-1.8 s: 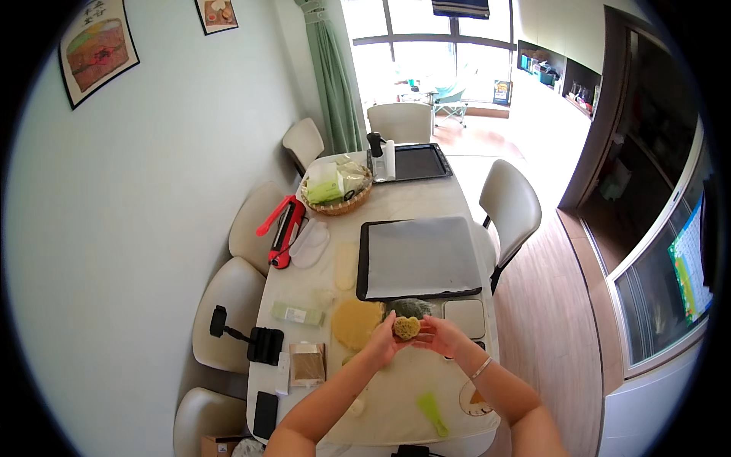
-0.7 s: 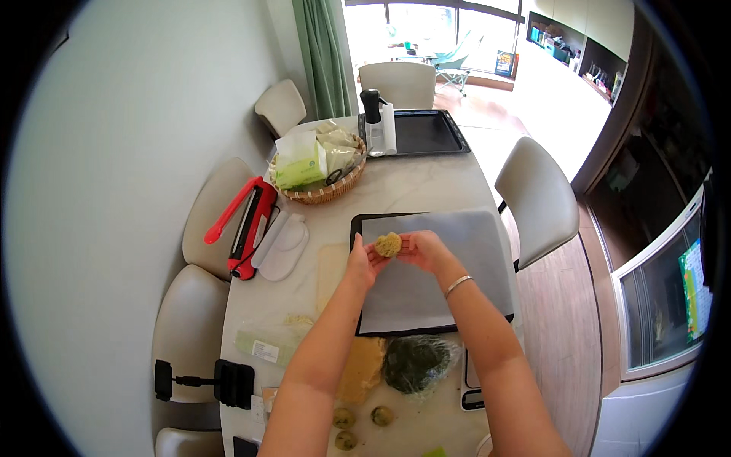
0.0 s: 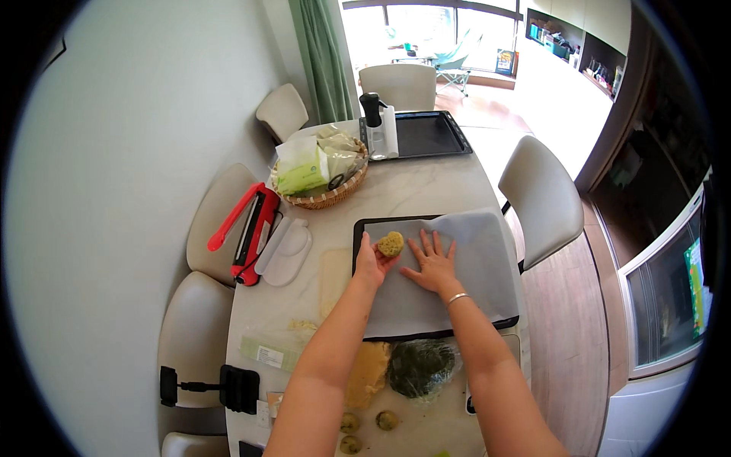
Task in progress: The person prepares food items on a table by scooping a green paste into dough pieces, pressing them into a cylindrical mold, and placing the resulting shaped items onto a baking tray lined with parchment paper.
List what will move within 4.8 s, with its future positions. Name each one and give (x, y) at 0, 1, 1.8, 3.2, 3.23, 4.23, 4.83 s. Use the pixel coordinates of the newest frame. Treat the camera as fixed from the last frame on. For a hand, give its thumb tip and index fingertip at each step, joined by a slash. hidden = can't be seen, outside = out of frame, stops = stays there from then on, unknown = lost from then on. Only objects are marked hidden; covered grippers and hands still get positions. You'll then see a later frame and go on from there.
left hand: (362, 231)/(386, 239) (364, 224)/(383, 233) (362, 220)/(384, 232) (353, 232)/(366, 229) (353, 232)/(366, 229) (361, 231)/(369, 227) (332, 217)/(342, 212)
right hand: (402, 270)/(412, 239) (391, 278)/(404, 240) (388, 252)/(392, 227) (381, 255)/(390, 232) (381, 255)/(390, 232) (381, 253)/(391, 232) (417, 243)/(428, 224)

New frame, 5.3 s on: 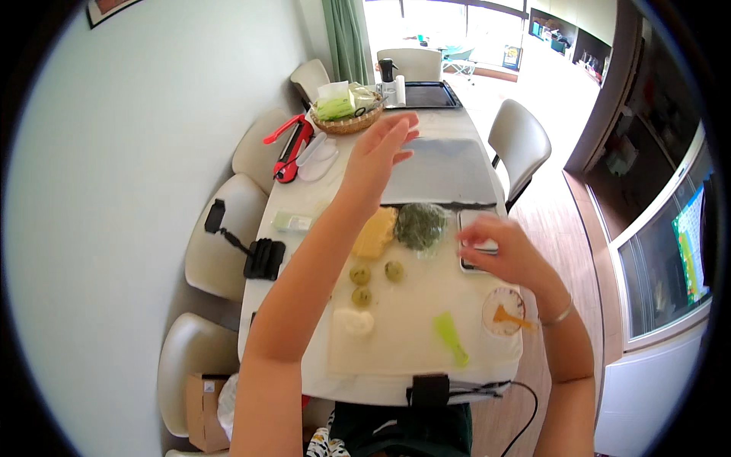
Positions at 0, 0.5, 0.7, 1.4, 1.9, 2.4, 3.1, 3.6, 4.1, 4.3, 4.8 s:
lime green spatula: (450, 337) (450, 337) (450, 337) (439, 346) (366, 353) stops
orange-handled pastry brush: (512, 319) (512, 319) (512, 319) (512, 306) (511, 316) (461, 315) (470, 304) (466, 317) (420, 356) (447, 342) (448, 340)
white mooncake plunger mold: (356, 322) (356, 322) (356, 322) (356, 322) (356, 322) (356, 322) (356, 322) (356, 322) (358, 320) (358, 324) (403, 330)
left hand: (399, 126)/(410, 121) (359, 348)/(358, 343) (387, 354)/(390, 350) (433, 347)/(437, 337) (385, 352)/(384, 345) (413, 353)/(411, 330) (414, 354)/(408, 333) (411, 355)/(410, 340) (376, 325)/(352, 310) (380, 326)/(359, 313) (379, 316)/(407, 322)
right hand: (462, 251)/(466, 239) (472, 359)/(476, 359) (487, 344)/(494, 345) (529, 300)/(525, 301) (517, 310)/(518, 309) (488, 300)/(488, 297) (464, 307)/(465, 306) (456, 334)/(459, 332) (422, 371)/(422, 367) (452, 354)/(451, 350) (476, 348)/(470, 342)

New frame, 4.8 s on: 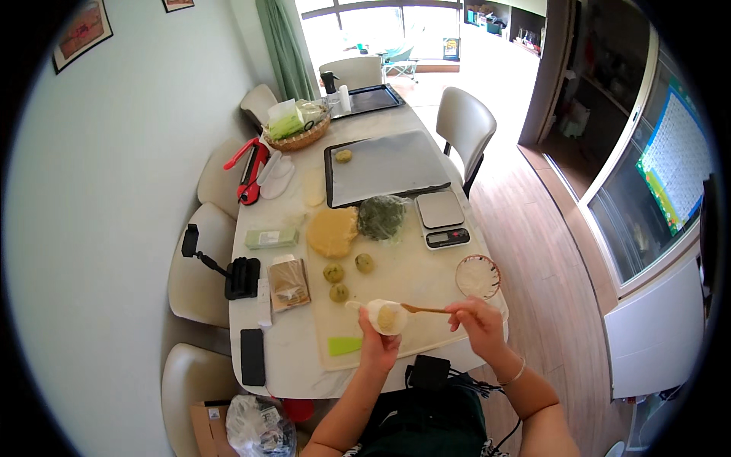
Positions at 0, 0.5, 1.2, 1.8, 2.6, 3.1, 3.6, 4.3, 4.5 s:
orange-handled pastry brush: (425, 310) (399, 331) (404, 322) (412, 318) (493, 287) stops
white mooncake plunger mold: (384, 316) (384, 317) (385, 321) (384, 320) (402, 321) (421, 307) (402, 284) (386, 282) (388, 280)
left hand: (358, 309)/(387, 309) (359, 311)/(388, 307) (358, 317)/(388, 311) (358, 316)/(386, 309) (399, 315)/(402, 313) (424, 323)/(408, 293) (354, 288)/(329, 283) (336, 289)/(323, 286) (312, 290)/(325, 280)
right hand: (457, 313)/(449, 309) (421, 336)/(416, 330) (409, 327)/(404, 319) (435, 302)/(424, 308) (515, 277)/(515, 284) (427, 301)/(424, 304) (417, 271)/(408, 277) (401, 270)/(395, 276) (404, 269)/(398, 273)

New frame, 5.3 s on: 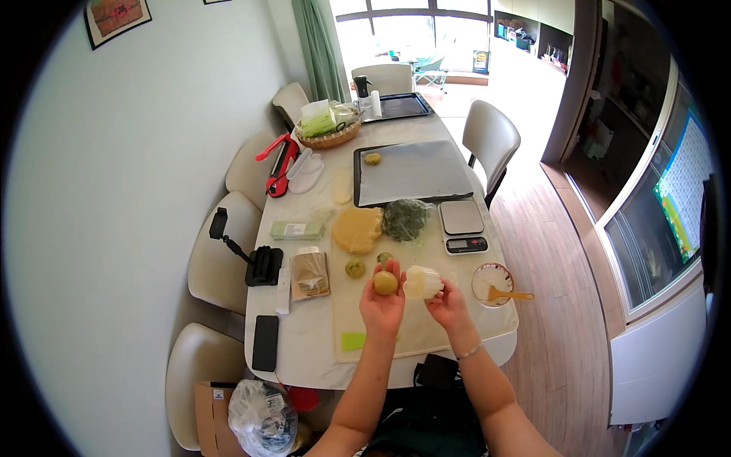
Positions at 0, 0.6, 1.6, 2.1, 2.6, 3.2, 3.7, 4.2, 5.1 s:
white mooncake plunger mold: (427, 284) (440, 281) (427, 287) (434, 287) (436, 280) (434, 280) (438, 273) (445, 268) (429, 295)
green-yellow dough ball: (385, 282) (381, 275) (398, 284) (423, 287) (428, 282) (425, 278) (432, 269) (423, 266) hidden
left hand: (363, 279)/(379, 266) (370, 272)/(379, 261) (397, 270)/(400, 263) (431, 278)/(430, 265) (441, 280)/(437, 261) (432, 283)/(422, 266) (439, 277)/(432, 255) (430, 275)/(421, 256) (423, 314)/(420, 291)
right hand: (440, 276)/(437, 278) (454, 273)/(451, 276) (440, 281)/(433, 281) (438, 283)/(421, 276) (439, 280)/(423, 272) (436, 280)/(426, 277) (442, 279)/(431, 274) (466, 260)/(458, 262) (426, 289)/(428, 288)

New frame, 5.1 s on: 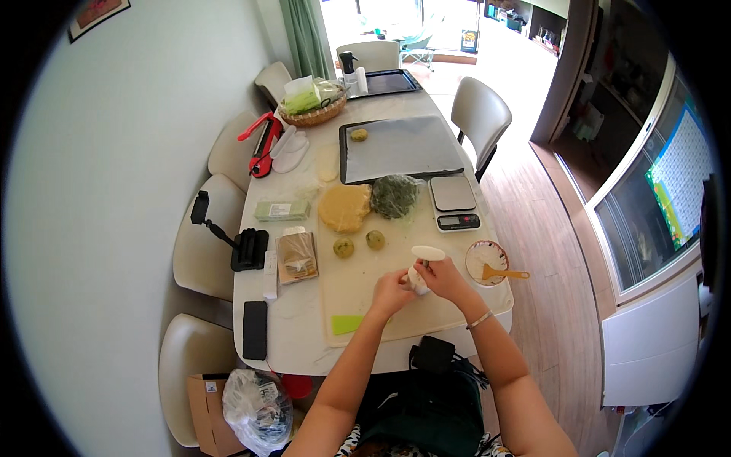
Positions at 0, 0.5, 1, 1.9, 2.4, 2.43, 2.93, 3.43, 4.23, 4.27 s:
left hand: (415, 294)/(412, 270) (439, 287)/(432, 253) (439, 288)/(436, 276) (438, 286)/(437, 279) (435, 283)/(434, 276) (436, 284)/(435, 277) (435, 286)/(431, 273) (435, 289)/(429, 273) (437, 287)/(429, 259) (436, 287)/(429, 259)
right hand: (418, 268)/(420, 266) (428, 281)/(424, 273) (404, 247)/(417, 256) (400, 246)/(413, 255) (395, 251)/(410, 262) (396, 252)/(410, 263) (398, 253)/(409, 263) (399, 256)/(409, 263) (393, 253)/(403, 225) (393, 252)/(403, 222)

